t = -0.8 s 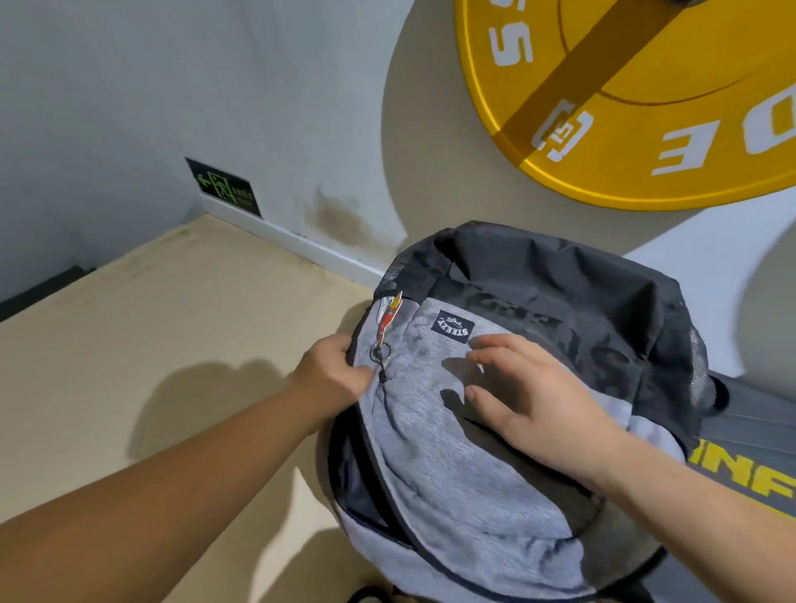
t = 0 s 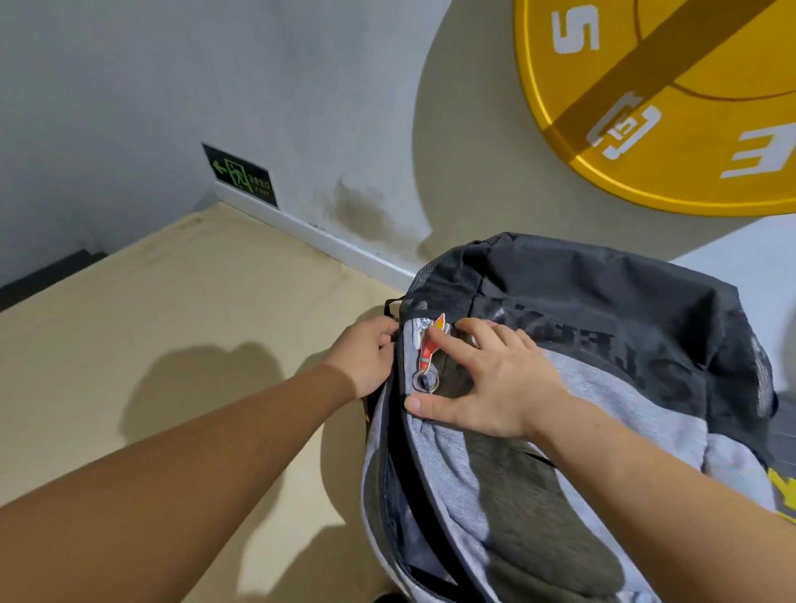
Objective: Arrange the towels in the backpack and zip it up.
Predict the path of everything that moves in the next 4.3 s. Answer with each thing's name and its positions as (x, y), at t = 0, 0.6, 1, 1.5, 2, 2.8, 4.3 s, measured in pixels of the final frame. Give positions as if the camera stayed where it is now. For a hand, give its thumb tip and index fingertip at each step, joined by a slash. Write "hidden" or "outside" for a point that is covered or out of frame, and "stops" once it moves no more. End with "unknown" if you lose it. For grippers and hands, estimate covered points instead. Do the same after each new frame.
gray and black backpack: (578, 410) (583, 416) (577, 434) (564, 406) (567, 419) (574, 421) (585, 443)
left hand: (387, 348)/(404, 343) (373, 477)/(364, 500) (387, 532)/(397, 553) (369, 427)/(383, 443) (406, 580)/(394, 598) (407, 465)/(389, 504) outside/(530, 594)
right hand: (411, 399)/(432, 325) (409, 392)/(429, 337) (433, 478)/(437, 400) (418, 450)/(440, 400) (417, 465)/(439, 406) (412, 528)/(409, 526) (741, 560)/(748, 583)

